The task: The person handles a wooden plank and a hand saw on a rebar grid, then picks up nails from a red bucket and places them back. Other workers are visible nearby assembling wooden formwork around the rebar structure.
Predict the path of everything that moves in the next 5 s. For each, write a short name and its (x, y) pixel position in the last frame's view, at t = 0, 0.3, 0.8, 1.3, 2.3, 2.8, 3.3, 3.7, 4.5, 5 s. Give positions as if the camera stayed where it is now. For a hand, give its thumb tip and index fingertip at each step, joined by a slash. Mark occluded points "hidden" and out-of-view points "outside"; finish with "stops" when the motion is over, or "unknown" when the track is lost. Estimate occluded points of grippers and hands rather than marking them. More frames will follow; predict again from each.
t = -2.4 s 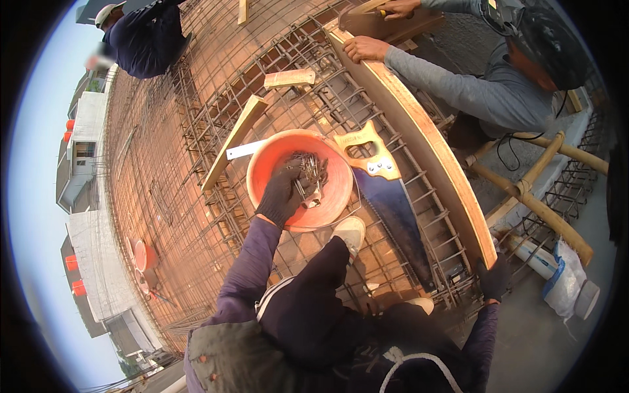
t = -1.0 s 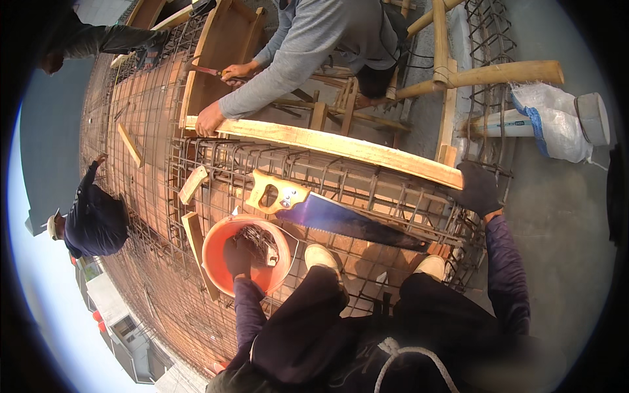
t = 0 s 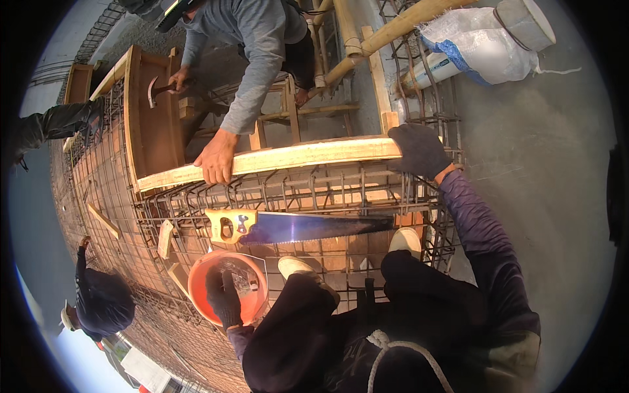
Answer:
short wooden plank: (179, 278) (179, 278) (179, 278) (179, 278) (174, 275) (115, 323) (116, 232) (333, 83) stops
left hand: (227, 274)/(217, 267) (265, 280)/(258, 272) (256, 358)/(231, 344) (205, 308)/(193, 311) (184, 266)/(173, 261) (123, 304)/(120, 305) (137, 236)/(121, 229) (175, 205)/(145, 196) (249, 153)/(246, 152) (250, 155)/(246, 155)
right hand: (389, 162)/(393, 135) (386, 164)/(393, 138) (386, 151)/(399, 130) (399, 149)/(404, 124) (414, 144)/(412, 120) (410, 146)/(408, 124) (407, 152)/(406, 127) (399, 163)/(405, 123) (426, 162)/(443, 138) (424, 156)/(440, 132)

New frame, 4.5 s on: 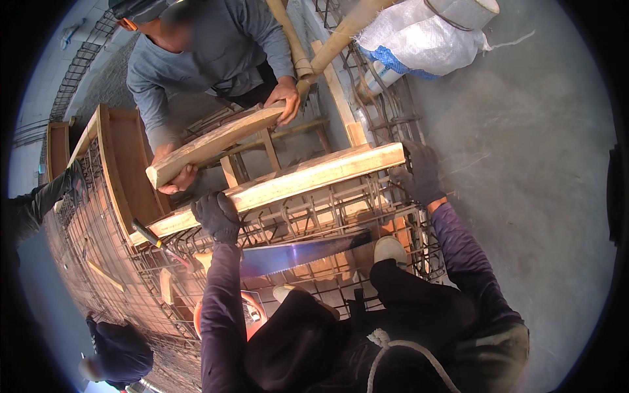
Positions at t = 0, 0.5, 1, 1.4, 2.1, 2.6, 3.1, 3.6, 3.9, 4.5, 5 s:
left hand: (223, 196)/(220, 195) (224, 198)/(221, 197) (224, 197)/(221, 197) (223, 194)/(221, 193) (228, 183)/(220, 180) (228, 184)/(225, 185) (225, 188)/(225, 190) (227, 184)/(227, 192) (229, 183)/(229, 193) (226, 181)/(225, 190) (226, 182)/(225, 189)
right hand: (393, 169)/(406, 141) (390, 163)/(402, 134) (389, 161)/(400, 135) (392, 159)/(398, 136) (403, 152)/(406, 132) (398, 152)/(403, 132) (395, 155)/(402, 134) (403, 151)/(405, 134) (411, 153)/(414, 142) (400, 156)/(408, 139) (398, 156)/(405, 135)

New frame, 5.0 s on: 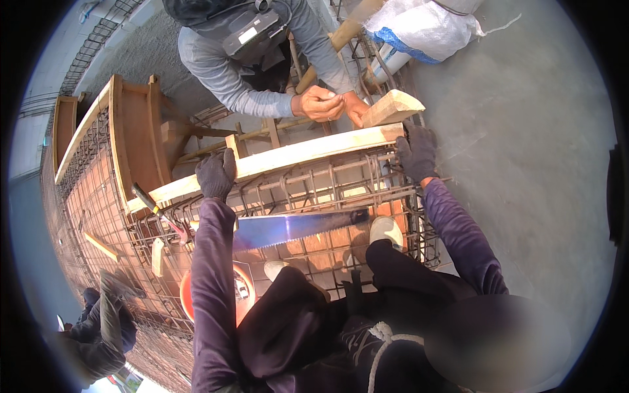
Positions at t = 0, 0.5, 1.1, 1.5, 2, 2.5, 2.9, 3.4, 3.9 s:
hand saw with yellow handle: (275, 230) (275, 230) (275, 230) (275, 230) (275, 230) (247, 234) (244, 220) (242, 192) (259, 169)
left hand: (230, 151)/(228, 159) (231, 150)/(229, 161) (243, 155)/(230, 152) (290, 256)/(284, 250) (294, 225)/(282, 210) (287, 218)/(275, 214) (293, 206)/(278, 203) (277, 202)/(259, 193) (307, 241)/(302, 241)
right hand: (398, 139)/(406, 121) (401, 140)/(408, 120) (411, 133)/(414, 119) (420, 122)/(423, 115) (411, 127)/(420, 112) (340, 218)/(342, 197) (337, 213)/(350, 197) (332, 210)/(345, 202) (329, 191)/(341, 186)

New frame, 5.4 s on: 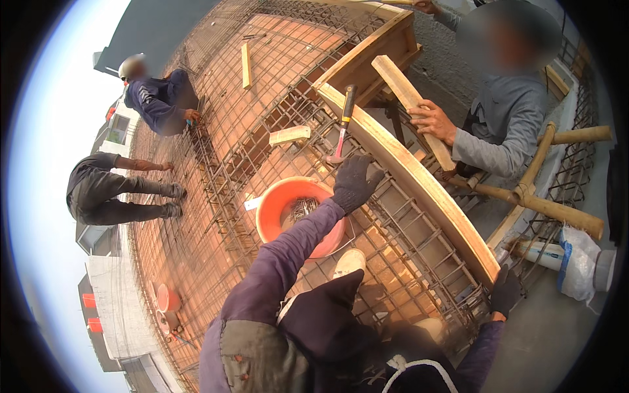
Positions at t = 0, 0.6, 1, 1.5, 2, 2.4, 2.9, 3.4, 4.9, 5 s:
claw hammer with black and red handle: (345, 124) (341, 130) (325, 136) (323, 136) (320, 142) stops
left hand: (379, 174)/(369, 157) (345, 153)/(337, 153) (342, 161)/(333, 163) (331, 165)/(324, 164) (316, 168)/(310, 161) (327, 160)/(320, 157) (528, 360)/(544, 345) outside/(513, 385) (459, 242)/(463, 221) (459, 245)/(464, 220)

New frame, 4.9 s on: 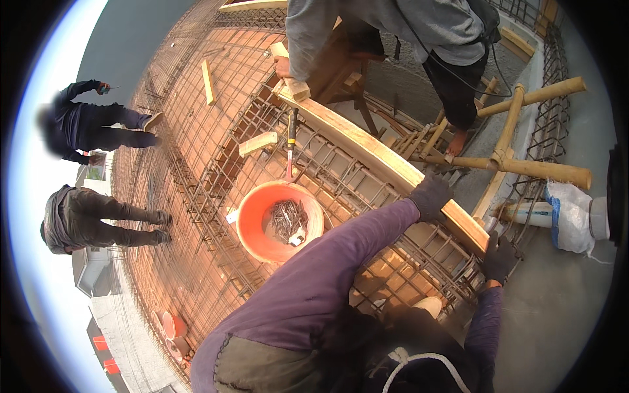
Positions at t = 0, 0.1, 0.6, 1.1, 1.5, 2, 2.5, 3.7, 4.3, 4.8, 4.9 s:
left hand: (442, 218)/(443, 197) (443, 220)/(444, 195) (444, 220)/(449, 192) (405, 211)/(387, 174) (399, 221)/(382, 184) (402, 223)/(384, 186) (400, 222)/(384, 186) (397, 221)/(386, 191) (404, 196)/(404, 157) (401, 199)/(407, 158) (399, 198)/(408, 159)
right hand: (494, 234)/(497, 240) (493, 235)/(496, 240) (495, 234)/(496, 240) (497, 233)/(497, 239) (496, 235)/(496, 238) (477, 245)/(491, 227) (473, 246)/(487, 233) (476, 253)/(489, 236) (434, 235)/(448, 224) (403, 282)/(403, 231) (460, 266)/(465, 218)

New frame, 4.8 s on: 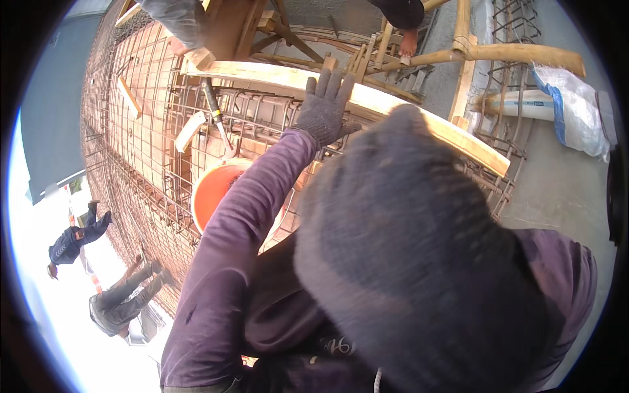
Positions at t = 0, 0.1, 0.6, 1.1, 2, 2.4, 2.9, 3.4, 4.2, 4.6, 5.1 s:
left hand: (359, 125)/(347, 76) (355, 124)/(349, 77) (385, 159)/(376, 140) (455, 307)/(476, 253) (323, 147)/(285, 110) (326, 144)/(282, 107) (328, 143)/(281, 106) (329, 146)/(282, 106) (331, 142)/(286, 104) stops
right hand: (383, 241)/(361, 174) (454, 196)/(443, 131) (468, 158)/(478, 136) (472, 156)/(483, 139) (471, 162)/(480, 138) (472, 161)/(481, 138) (473, 157)/(482, 137) (476, 158)/(485, 138) (481, 153)/(490, 132) (481, 154)/(491, 131) (479, 157)/(486, 136)

